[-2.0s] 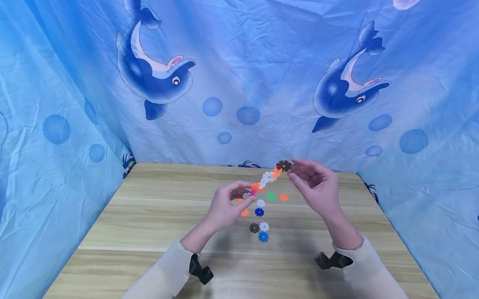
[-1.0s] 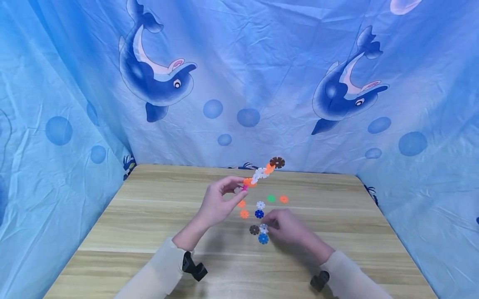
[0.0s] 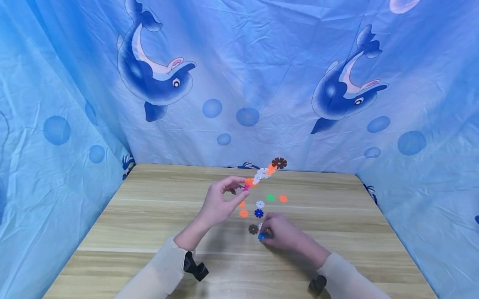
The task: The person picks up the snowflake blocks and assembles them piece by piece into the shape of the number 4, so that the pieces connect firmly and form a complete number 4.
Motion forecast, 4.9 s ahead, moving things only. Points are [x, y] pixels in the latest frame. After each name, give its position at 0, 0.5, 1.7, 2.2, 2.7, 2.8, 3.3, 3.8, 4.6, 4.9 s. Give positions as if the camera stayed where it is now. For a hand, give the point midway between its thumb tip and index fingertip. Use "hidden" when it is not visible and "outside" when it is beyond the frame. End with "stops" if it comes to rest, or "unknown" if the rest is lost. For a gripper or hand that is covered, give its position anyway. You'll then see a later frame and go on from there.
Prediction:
multicolored snowflake block assembly: [261, 174] [261, 174] [269, 176] [276, 180] [279, 180] [279, 180] [267, 171] stops
light blue snowflake block: [263, 237] [265, 232] [260, 195] [263, 200] [265, 198] [265, 197] [256, 187] [256, 189] [259, 190] [260, 189]
left hand: [244, 189] [245, 188] [249, 193] [254, 196] [253, 194] [252, 193] [242, 189] stops
right hand: [257, 242] [259, 238] [258, 198] [261, 201] [263, 197] [263, 195] [274, 196] [279, 201] [282, 209] [282, 198]

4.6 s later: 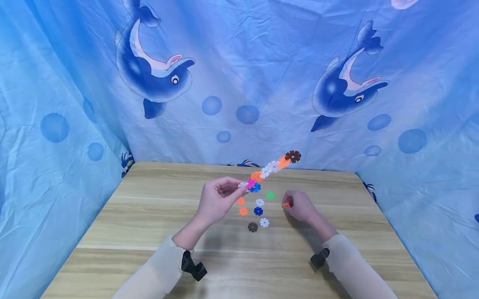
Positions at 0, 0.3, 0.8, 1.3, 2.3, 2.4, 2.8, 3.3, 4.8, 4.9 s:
orange snowflake block: [286, 205] [286, 194] [273, 185] [270, 187] [268, 187] [268, 186] [267, 185] stops
right hand: [282, 208] [281, 197] [270, 186] [268, 188] [268, 193] [268, 192] [261, 190] [253, 206] [251, 215] [252, 216]

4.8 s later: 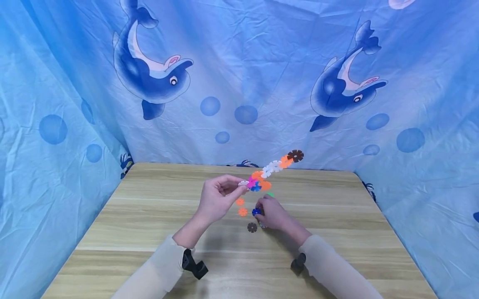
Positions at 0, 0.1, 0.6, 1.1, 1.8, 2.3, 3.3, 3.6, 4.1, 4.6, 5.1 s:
dark blue snowflake block: [256, 212] [257, 212] [265, 194] [270, 180] [270, 181] [271, 184] [270, 183] [268, 181] stops
right hand: [251, 214] [252, 215] [263, 198] [271, 187] [269, 187] [268, 190] [268, 187] [271, 183] [262, 201] [259, 224] [260, 229]

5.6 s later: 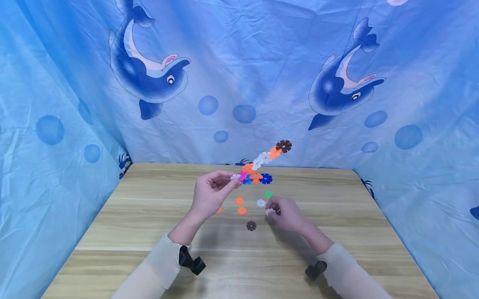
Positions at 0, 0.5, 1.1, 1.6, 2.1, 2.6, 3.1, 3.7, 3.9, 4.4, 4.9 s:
white snowflake block: [270, 212] [283, 181] [280, 182] [279, 183] [278, 186] [276, 184] stops
brown snowflake block: [251, 225] [251, 225] [251, 225] [251, 225] [251, 225] [251, 225] [251, 225] [251, 225] [251, 227] [251, 227] [261, 224]
right hand: [264, 214] [279, 180] [275, 180] [274, 182] [271, 187] [268, 184] [255, 207] [244, 228] [244, 232] [244, 232] [255, 226]

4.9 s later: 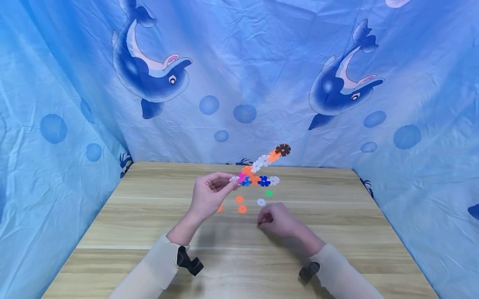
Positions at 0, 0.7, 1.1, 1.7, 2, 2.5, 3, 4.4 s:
brown snowflake block: [261, 223] [282, 180] stops
right hand: [255, 225] [280, 183] [282, 183] [280, 183] [278, 186] [278, 186] [279, 183] [286, 178]

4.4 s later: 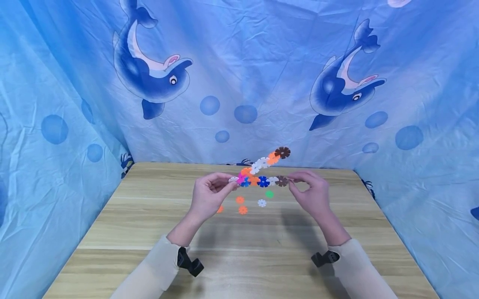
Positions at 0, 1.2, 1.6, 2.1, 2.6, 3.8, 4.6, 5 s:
green snowflake block: [269, 194] [269, 194] [269, 194] [274, 198] [281, 202] [293, 178] stops
right hand: [287, 178] [269, 189] [266, 194] [268, 202] [275, 203] [291, 177] [290, 181] [291, 182]

